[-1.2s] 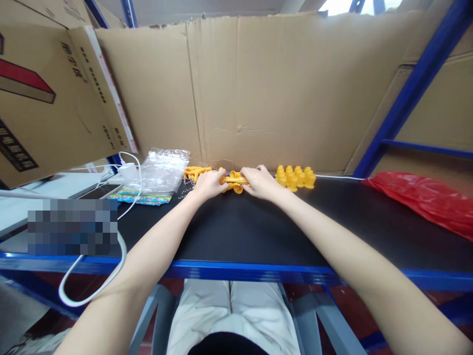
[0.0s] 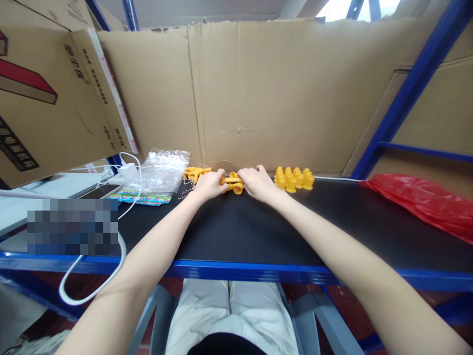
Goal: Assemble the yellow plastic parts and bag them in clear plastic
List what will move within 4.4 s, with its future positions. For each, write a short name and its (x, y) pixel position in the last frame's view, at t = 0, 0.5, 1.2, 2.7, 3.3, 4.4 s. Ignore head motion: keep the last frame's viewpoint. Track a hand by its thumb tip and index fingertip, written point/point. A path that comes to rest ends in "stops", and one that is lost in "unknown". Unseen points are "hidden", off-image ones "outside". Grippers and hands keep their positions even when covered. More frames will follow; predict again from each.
yellow bell-shaped corkscrew sleeve: (238, 180) (237, 181) (250, 174) (285, 160) (304, 183) hidden
yellow corkscrew T-handle: (223, 179) (222, 181) (213, 170) (199, 172) stops
left hand: (225, 185)/(224, 177) (225, 186)/(223, 180) (212, 173)/(211, 170) (209, 180)/(204, 169) (208, 181)/(203, 164) (212, 180)/(214, 175)
right hand: (245, 181)/(240, 179) (240, 183)/(240, 180) (251, 174)/(249, 172) (280, 158)/(283, 158) (300, 184)/(305, 178) (278, 176)/(279, 177)

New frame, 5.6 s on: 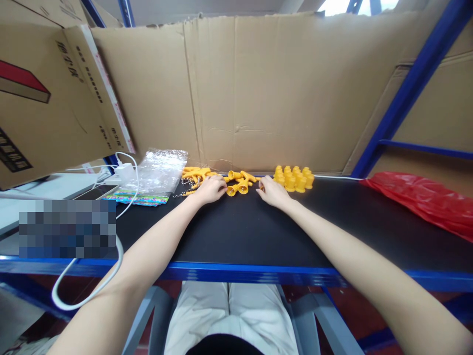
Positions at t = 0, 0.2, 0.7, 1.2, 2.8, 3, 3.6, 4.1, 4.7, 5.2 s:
yellow bell-shaped corkscrew sleeve: (235, 176) (235, 176) (241, 176) (246, 181) (263, 175) (271, 172) (286, 187) stops
yellow corkscrew T-handle: hidden (223, 179) (227, 169) (229, 174) (221, 178) (208, 169) (193, 166) (197, 168) (199, 168) hidden
left hand: (227, 189)/(226, 191) (226, 182)/(230, 176) (228, 179)/(232, 167) (229, 180)/(229, 175) (224, 179)/(223, 176) (209, 173)/(211, 169) (200, 176)/(200, 165) (204, 177)/(203, 169) (207, 179)/(204, 169) (210, 181)/(207, 170)
right hand: (258, 189)/(259, 187) (266, 184)/(264, 182) (253, 185)/(246, 185) (252, 184)/(247, 177) (266, 177)/(261, 174) (272, 175)/(269, 167) (283, 184)/(286, 176) (285, 185)/(287, 174) (269, 184)/(272, 180) (226, 181)/(226, 178)

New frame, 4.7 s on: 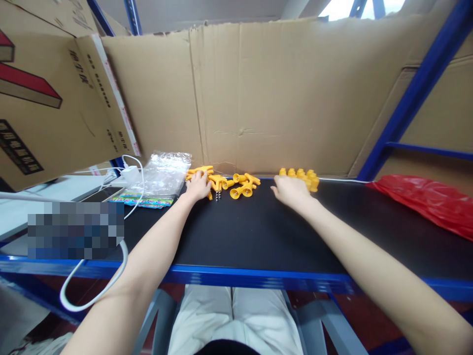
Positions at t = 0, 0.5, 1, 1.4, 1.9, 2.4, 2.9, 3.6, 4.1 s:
left hand: (211, 181)/(208, 172) (213, 184)/(210, 173) (214, 182)/(210, 169) (226, 184)/(229, 168) (229, 178)/(227, 165) (223, 176)/(225, 166) (225, 178)/(227, 170) (227, 181)/(228, 174) (231, 184)/(232, 176)
right hand: (273, 187)/(276, 184) (229, 184)/(229, 181) (231, 182)/(229, 182) (243, 168)/(238, 169) (249, 172)/(252, 173) (251, 168)/(249, 179) (248, 177)/(249, 181) (246, 185)/(244, 176) (249, 184)/(246, 179)

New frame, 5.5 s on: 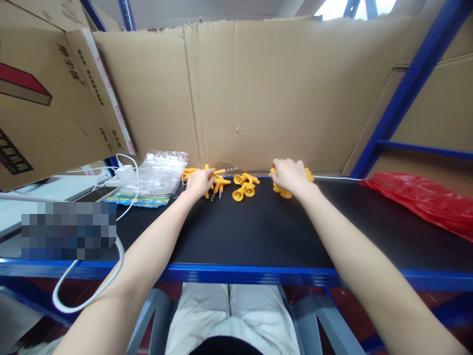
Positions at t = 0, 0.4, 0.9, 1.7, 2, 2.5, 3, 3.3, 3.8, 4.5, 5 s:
yellow bell-shaped corkscrew sleeve: (274, 172) (311, 186) (316, 188) (313, 187) stops
yellow corkscrew T-handle: (211, 173) (202, 167) (199, 165) (202, 170) (202, 170) hidden hidden hidden hidden hidden hidden
yellow bell-shaped corkscrew sleeve: (249, 189) (249, 189) (249, 189) (249, 189) (249, 189) (259, 184) (265, 171) (245, 173) (246, 178) stops
yellow corkscrew T-handle: hidden hidden hidden hidden hidden (247, 181) (253, 168) (224, 171) (228, 175) (229, 180) (227, 181)
left hand: (213, 176)/(214, 173) (209, 173)/(208, 167) (208, 175)/(205, 163) (204, 177)/(203, 171) (206, 177)/(207, 176) (212, 182)/(210, 177) (214, 174)/(213, 166) (229, 178)/(229, 161) (233, 182)/(232, 174) (234, 184)/(235, 177) (232, 185)/(234, 181)
right hand: (273, 173)/(274, 169) (306, 183)/(306, 178) (311, 186)/(311, 180) (294, 165)/(292, 164) (251, 184)/(249, 182) (258, 190)/(261, 183) (268, 175)/(266, 166) (252, 177)/(243, 167) (248, 182)/(247, 178) (254, 178)/(250, 178) (251, 182)/(247, 178)

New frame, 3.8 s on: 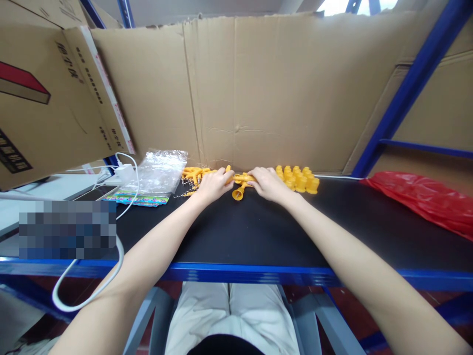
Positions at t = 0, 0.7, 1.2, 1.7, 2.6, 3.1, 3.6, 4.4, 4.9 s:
yellow bell-shaped corkscrew sleeve: (246, 177) (247, 177) (246, 178) (248, 175) (307, 172) (303, 188) stops
yellow corkscrew T-handle: (228, 175) (229, 179) (227, 180) (228, 179) (202, 166) (204, 167) (207, 167) hidden hidden
yellow bell-shaped corkscrew sleeve: (238, 194) (238, 194) (238, 194) (238, 194) (238, 194) (238, 194) (238, 194) (257, 189) (250, 178)
yellow corkscrew T-handle: (248, 184) (248, 184) (248, 184) (248, 184) (248, 184) (248, 184) (248, 184) (251, 186) (240, 175)
left hand: (233, 182)/(232, 174) (235, 183)/(235, 176) (232, 184)/(234, 181) (234, 183)/(233, 180) (203, 175)/(208, 169) (211, 178)/(209, 168) (217, 183)/(212, 171) (215, 182)/(214, 174) (233, 183)/(239, 169)
right hand: (249, 181)/(248, 177) (254, 178)/(250, 177) (251, 181)/(247, 177) (257, 175)/(249, 175) (307, 171)/(310, 168) (308, 187)/(305, 180) (277, 172)/(276, 171) (256, 194)/(257, 188) (256, 182)/(252, 179)

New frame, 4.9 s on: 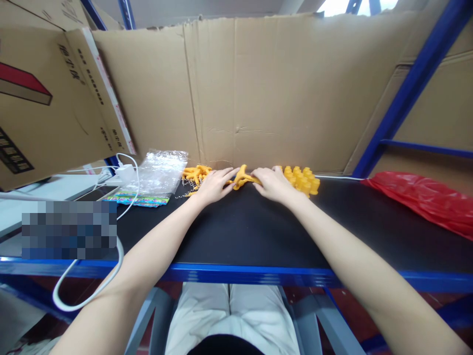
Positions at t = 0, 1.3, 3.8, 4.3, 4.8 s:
yellow bell-shaped corkscrew sleeve: (251, 178) (248, 177) (322, 192) (313, 191) (308, 191)
yellow corkscrew T-handle: (240, 176) (228, 178) (207, 169) stops
left hand: (233, 184)/(239, 169) (232, 185)/(231, 179) (206, 178)/(211, 168) (214, 178)/(211, 168) (215, 178)/(215, 170)
right hand: (256, 182)/(252, 179) (250, 181)/(246, 179) (320, 183)/(321, 181) (312, 188)/(307, 188) (305, 177)/(308, 174)

